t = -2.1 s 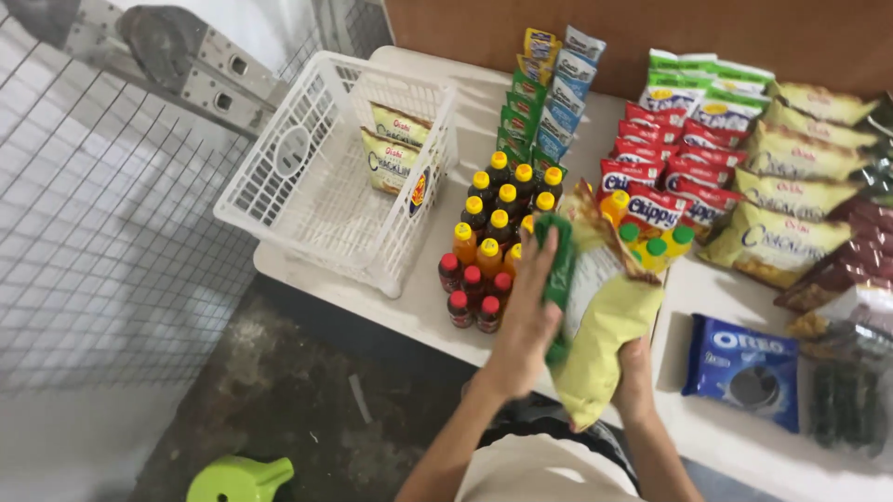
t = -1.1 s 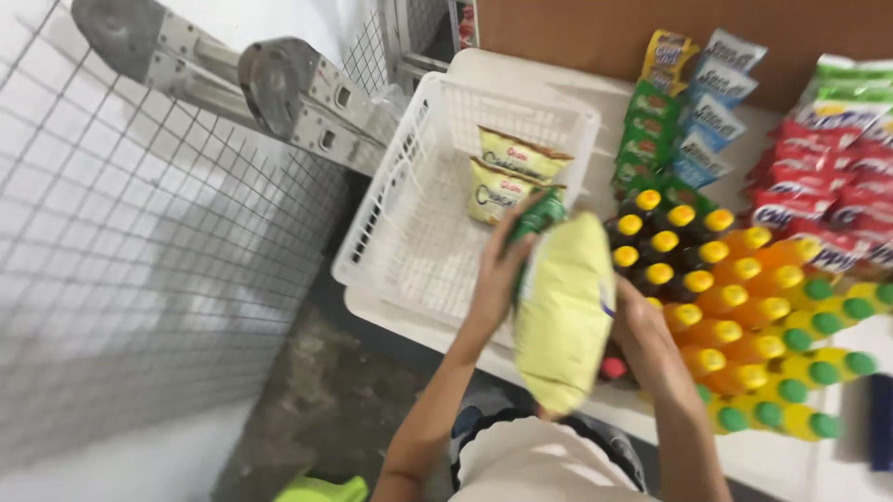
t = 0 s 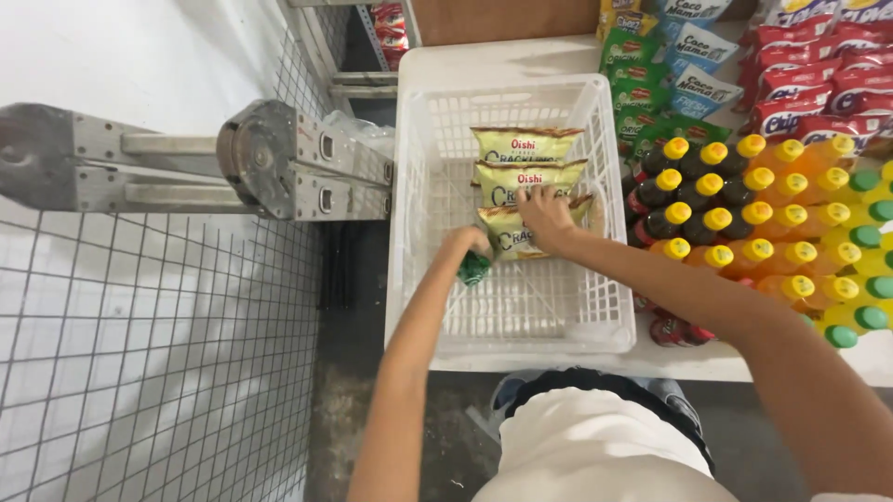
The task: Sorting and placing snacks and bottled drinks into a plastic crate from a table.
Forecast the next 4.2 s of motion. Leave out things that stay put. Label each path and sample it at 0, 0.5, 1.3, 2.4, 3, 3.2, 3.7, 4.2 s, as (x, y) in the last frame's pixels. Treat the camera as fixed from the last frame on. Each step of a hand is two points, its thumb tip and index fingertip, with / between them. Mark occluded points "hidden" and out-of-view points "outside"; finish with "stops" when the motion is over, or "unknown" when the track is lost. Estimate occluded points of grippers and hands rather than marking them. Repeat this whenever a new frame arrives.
green bandana cloth: (474, 266) (475, 259) (487, 249) outside outside outside outside outside
yellow Oishi Cracklings bag: (523, 231) (530, 226) (537, 231) (565, 238) stops
left hand: (495, 268)/(473, 239) (502, 256)/(476, 237) (523, 244)/(504, 213) outside outside/(885, 132) outside outside outside
right hand: (536, 240)/(528, 197) (539, 246)/(529, 186) (562, 235)/(549, 192) outside outside outside outside outside

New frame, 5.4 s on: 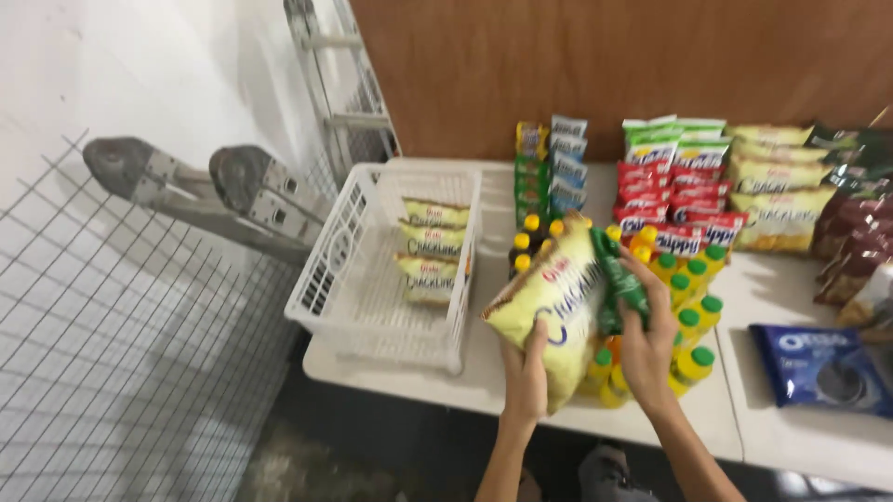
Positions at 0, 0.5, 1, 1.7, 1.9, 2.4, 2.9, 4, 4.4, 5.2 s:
green bandana cloth: (618, 283) (613, 316) (650, 285) (560, 233) (531, 229) (452, 252) (404, 253) (415, 228) (453, 229) outside
yellow Oishi Cracklings bag: (554, 310) (542, 310) (534, 307) (531, 242) (499, 227) (398, 237) (404, 286) (420, 300) (409, 288) (409, 288)
left hand: (541, 325)/(535, 302) (498, 358)/(502, 317) (531, 347)/(499, 302) (541, 283)/(495, 232) (486, 271)/(456, 216) (358, 259)/(357, 218) (339, 292)/(339, 255) (388, 252)/(388, 234) (462, 241)/(460, 206) (758, 233)/(777, 188)
right hand: (625, 306)/(621, 262) (579, 340)/(594, 290) (640, 288)/(653, 262) (553, 271)/(568, 221) (513, 263)/(520, 233) (459, 196)/(449, 220) (402, 276)/(387, 242) (407, 215)/(432, 189) (446, 274)/(469, 183) outside

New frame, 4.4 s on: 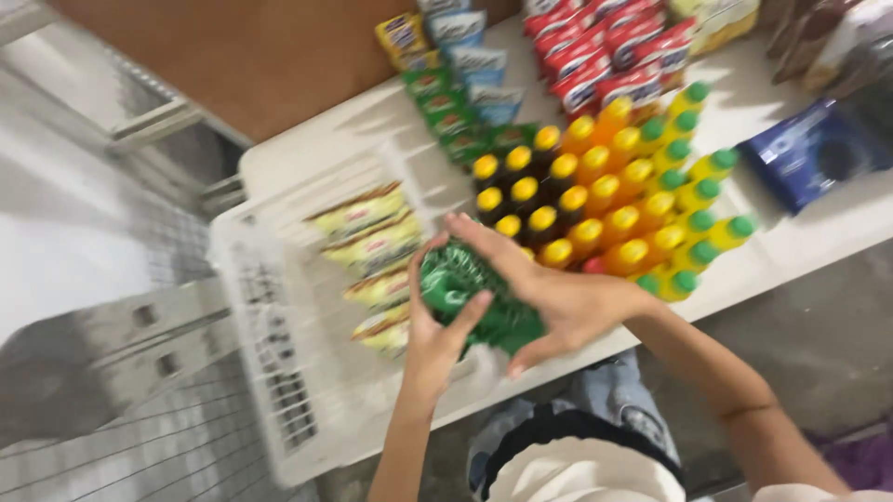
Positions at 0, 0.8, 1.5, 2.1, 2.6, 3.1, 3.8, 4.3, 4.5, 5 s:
green bandana cloth: (472, 296) outside outside (892, 103) (791, 269) (729, 454) (634, 297) (444, 256) (367, 306) (430, 339)
yellow Oishi Cracklings bag: (717, 20) (722, 3) outside (866, 184) (803, 452) (640, 489) (548, 313) (356, 314) (319, 345) (448, 365)
left hand: (489, 300)/(444, 242) (713, 29)/outside outside outside/(784, 161) outside/(701, 430) outside/(590, 464) (609, 403)/(515, 288) (442, 371)/(363, 312) (392, 403)/(265, 361) (411, 402)/(401, 356)
right hand: (514, 377)/(462, 225) outside outside (882, 107)/(875, 72) (786, 289)/(761, 273) (690, 455)/(639, 377) (560, 250)/(555, 203) (454, 272)/(451, 249) (382, 345)/(329, 281) (463, 344)/(422, 327)

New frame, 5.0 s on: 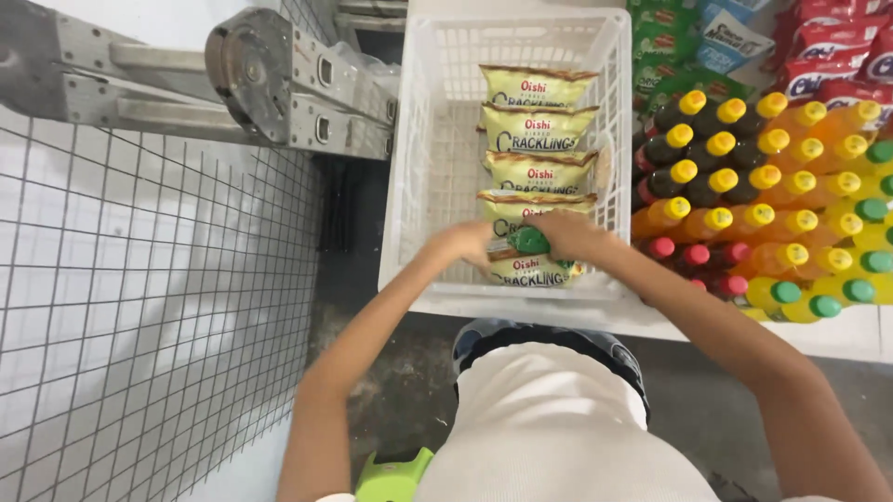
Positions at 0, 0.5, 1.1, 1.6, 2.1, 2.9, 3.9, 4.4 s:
green bandana cloth: (527, 240) (525, 231) (520, 238) (564, 209) (669, 271) outside outside (791, 136)
red Chippy snack bag: hidden hidden hidden hidden hidden outside outside (863, 194)
left hand: (490, 283)/(492, 241) (492, 250)/(487, 242) (497, 253)/(491, 241) (526, 236)/(542, 178) (707, 347)/(721, 201) outside outside (781, 132)/(793, 138)
right hand: (557, 258)/(526, 226) (550, 247)/(523, 214) (545, 231)/(535, 225) (583, 241)/(578, 174) (685, 274)/(644, 239) outside outside outside

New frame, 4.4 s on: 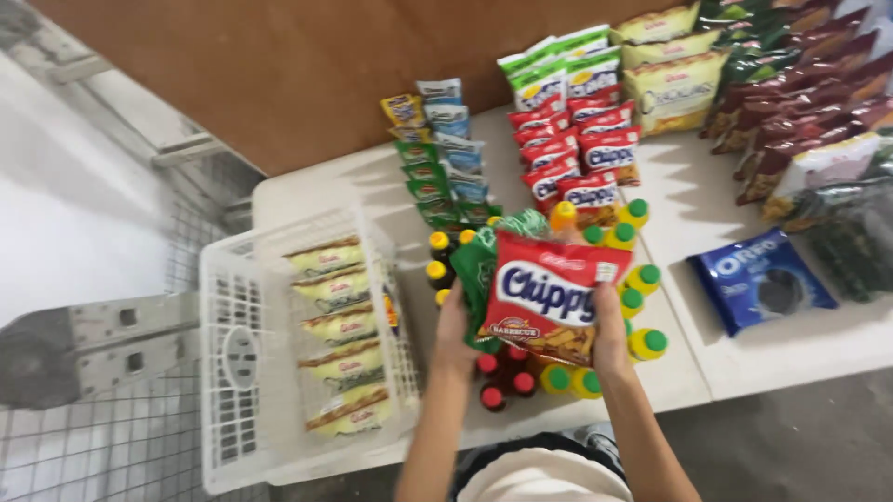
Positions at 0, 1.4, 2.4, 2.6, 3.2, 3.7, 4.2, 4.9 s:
green bandana cloth: (481, 268) (378, 380) (166, 377) (202, 379) (202, 411) (209, 422) (224, 420) (250, 411)
red Chippy snack bag: (550, 297) (381, 379) (276, 292) (308, 280) (287, 304) (281, 308) (278, 303) (289, 303)
left hand: (467, 270)/(488, 267) (433, 436)/(401, 369) (168, 376)/(163, 375) (197, 377)/(193, 377) (205, 411)/(193, 408) (212, 422)/(203, 418) (227, 424)/(220, 415) (254, 413)/(245, 404)
right hand: (592, 299)/(591, 273) (389, 379)/(406, 306) (291, 288)/(298, 281) (317, 276)/(319, 275) (292, 309)/(293, 291) (285, 301)/(289, 304) (275, 297)/(288, 290) (306, 291)/(305, 286)

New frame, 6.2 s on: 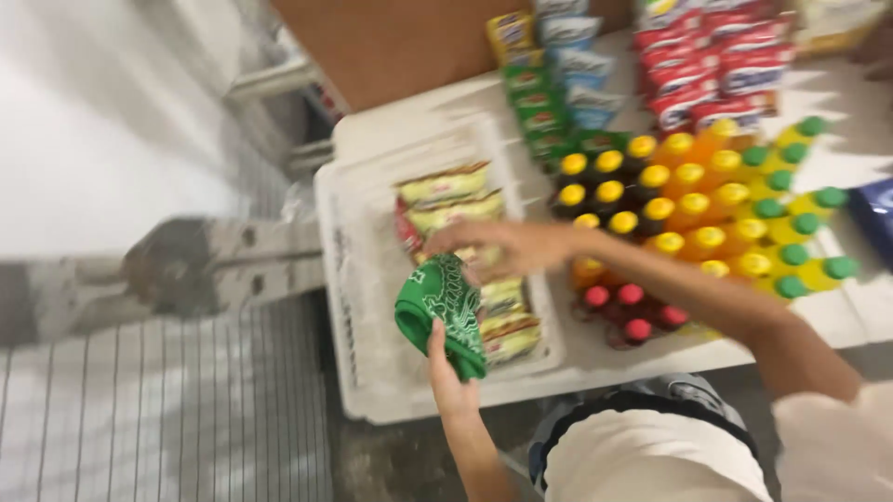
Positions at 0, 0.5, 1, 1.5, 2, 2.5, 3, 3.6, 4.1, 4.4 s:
green bandana cloth: (441, 310) outside outside outside (863, 121) outside (864, 187) outside outside outside
red Chippy snack bag: (728, 119) (728, 119) (698, 126) (803, 33) (745, 191) (767, 211) (783, 193) (786, 188) (834, 178) (796, 159)
left hand: (436, 306)/(435, 298) (797, 162)/(786, 124) (697, 120)/(703, 87) (807, 38)/(748, 11) (784, 192)/(737, 165) (803, 222)/(759, 205) (804, 196)/(741, 179) (809, 225)/(761, 180) (880, 217)/(798, 167) (866, 200)/(796, 150)
right hand: (470, 281)/(430, 247) outside outside outside (844, 136)/(844, 106) (877, 124)/(875, 102) (811, 216)/(824, 164) outside outside (856, 189)/(851, 176)

